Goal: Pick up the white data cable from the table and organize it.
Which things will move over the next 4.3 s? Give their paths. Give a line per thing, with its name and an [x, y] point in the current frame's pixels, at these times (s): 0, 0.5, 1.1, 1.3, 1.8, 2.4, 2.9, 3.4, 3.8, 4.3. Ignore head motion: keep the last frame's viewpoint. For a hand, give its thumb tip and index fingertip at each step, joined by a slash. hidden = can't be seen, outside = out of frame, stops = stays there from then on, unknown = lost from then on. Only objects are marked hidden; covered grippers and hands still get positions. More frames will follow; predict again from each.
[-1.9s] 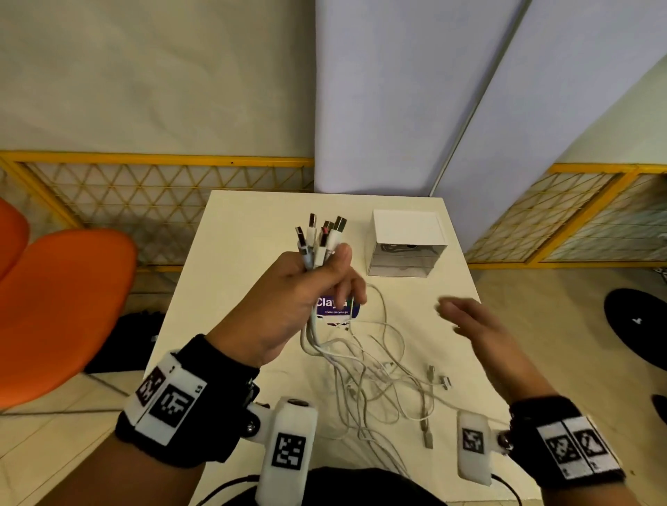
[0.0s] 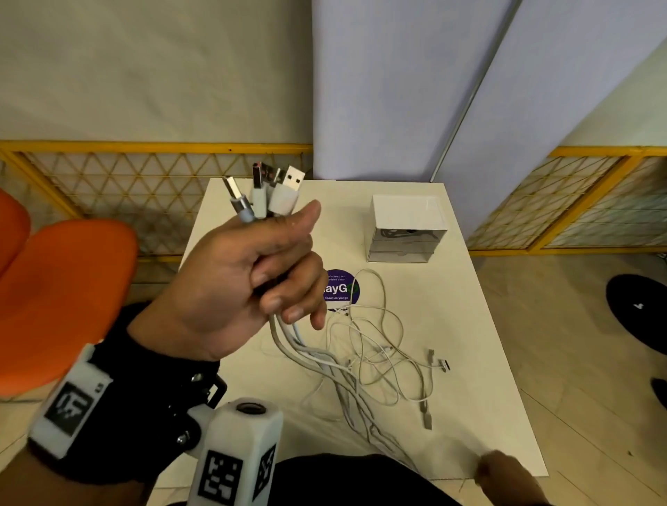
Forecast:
bundle of white USB cables: hidden [288, 346] [299, 341] [306, 345] [309, 340] [306, 345] [282, 316] [258, 350] [251, 328] [272, 324]
beige data cable: [406, 360] [407, 363] [394, 352] [385, 349] [372, 329] [335, 336] [318, 285] [286, 323] [308, 229] [367, 229]

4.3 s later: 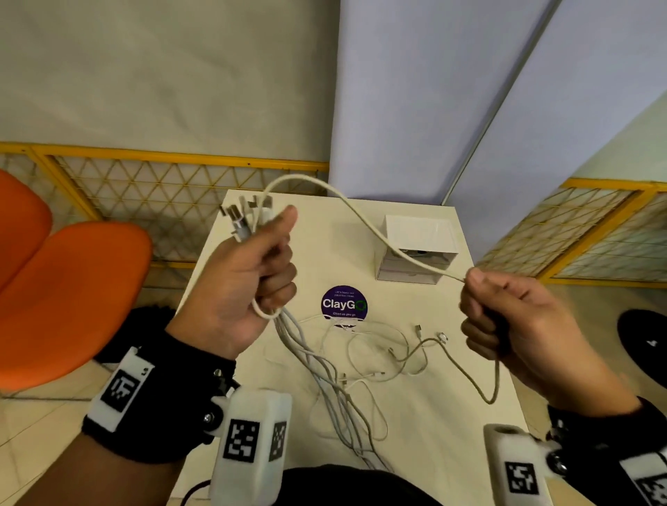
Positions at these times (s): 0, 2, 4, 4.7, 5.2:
bundle of white USB cables: [291, 334] hidden hidden hidden [324, 321]

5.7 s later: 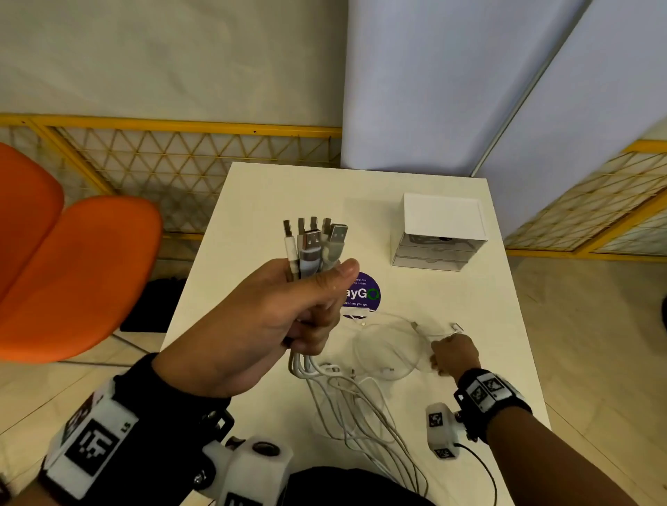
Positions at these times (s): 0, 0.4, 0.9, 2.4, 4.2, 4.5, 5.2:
bundle of white USB cables: [304, 365] [304, 368] [319, 375] [260, 366] [269, 374] [292, 398] [333, 385]
white data cable: [422, 349] [418, 342] [302, 480] [275, 340] outside hidden hidden
left hand: [348, 274]/[302, 306] [346, 257]/[327, 291] [372, 268]/[366, 316] [258, 244]/[192, 277] [295, 231]/[256, 287] [335, 258]/[281, 323] [277, 275]/[243, 389]
right hand: [436, 347]/[434, 358] [419, 304]/[417, 313] [342, 295]/[335, 308] [364, 272]/[378, 307] unknown

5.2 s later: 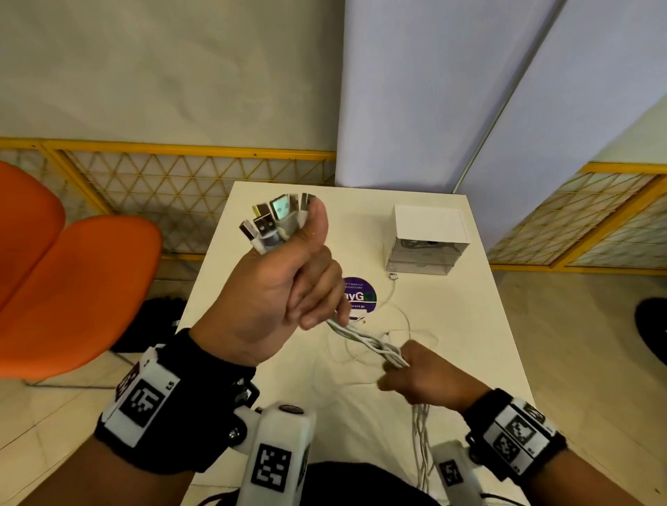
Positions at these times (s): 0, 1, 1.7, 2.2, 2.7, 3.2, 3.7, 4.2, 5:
bundle of white USB cables: [349, 334] hidden [317, 322] [323, 321] [330, 300] [318, 284] [166, 267] [232, 356] [190, 313]
white data cable: [425, 336] [425, 336] [425, 336] [406, 321] hidden hidden [278, 255] hidden [448, 421]

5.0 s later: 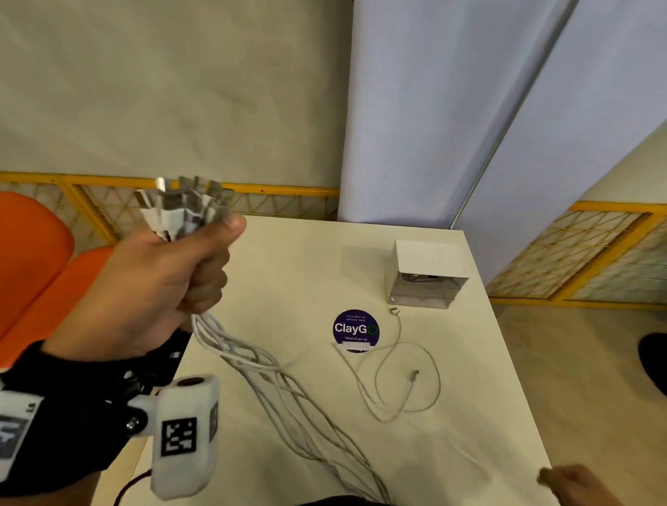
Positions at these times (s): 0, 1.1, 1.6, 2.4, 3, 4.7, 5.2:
bundle of white USB cables: [224, 344] [330, 351] [331, 354] [335, 363] [323, 319] [305, 334] [309, 331]
thin white data cable: [398, 376] [398, 376] [398, 376] [398, 376] [384, 352] hidden hidden
left hand: [243, 227]/[192, 254] [313, 215]/[317, 306] unknown

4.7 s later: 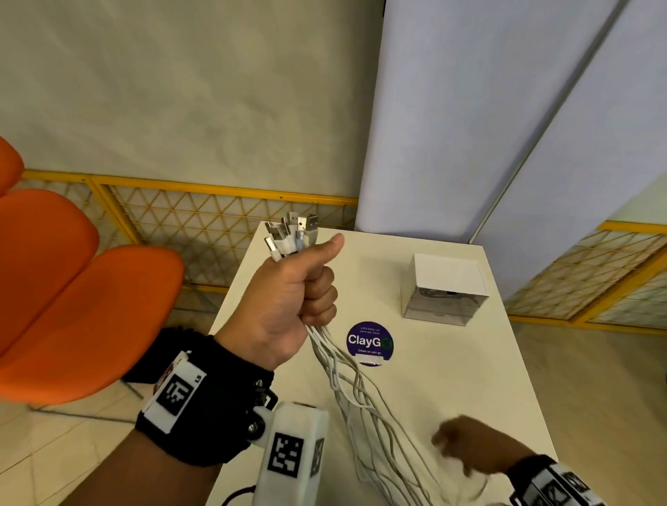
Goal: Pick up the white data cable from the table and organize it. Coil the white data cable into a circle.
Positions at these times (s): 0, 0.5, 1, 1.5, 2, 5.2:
bundle of white USB cables: [328, 353] [330, 348] hidden hidden hidden [312, 373]
left hand: [340, 245]/[292, 274] [331, 230]/[287, 273] unknown
right hand: [444, 456]/[440, 461] [334, 409]/[367, 410] unknown

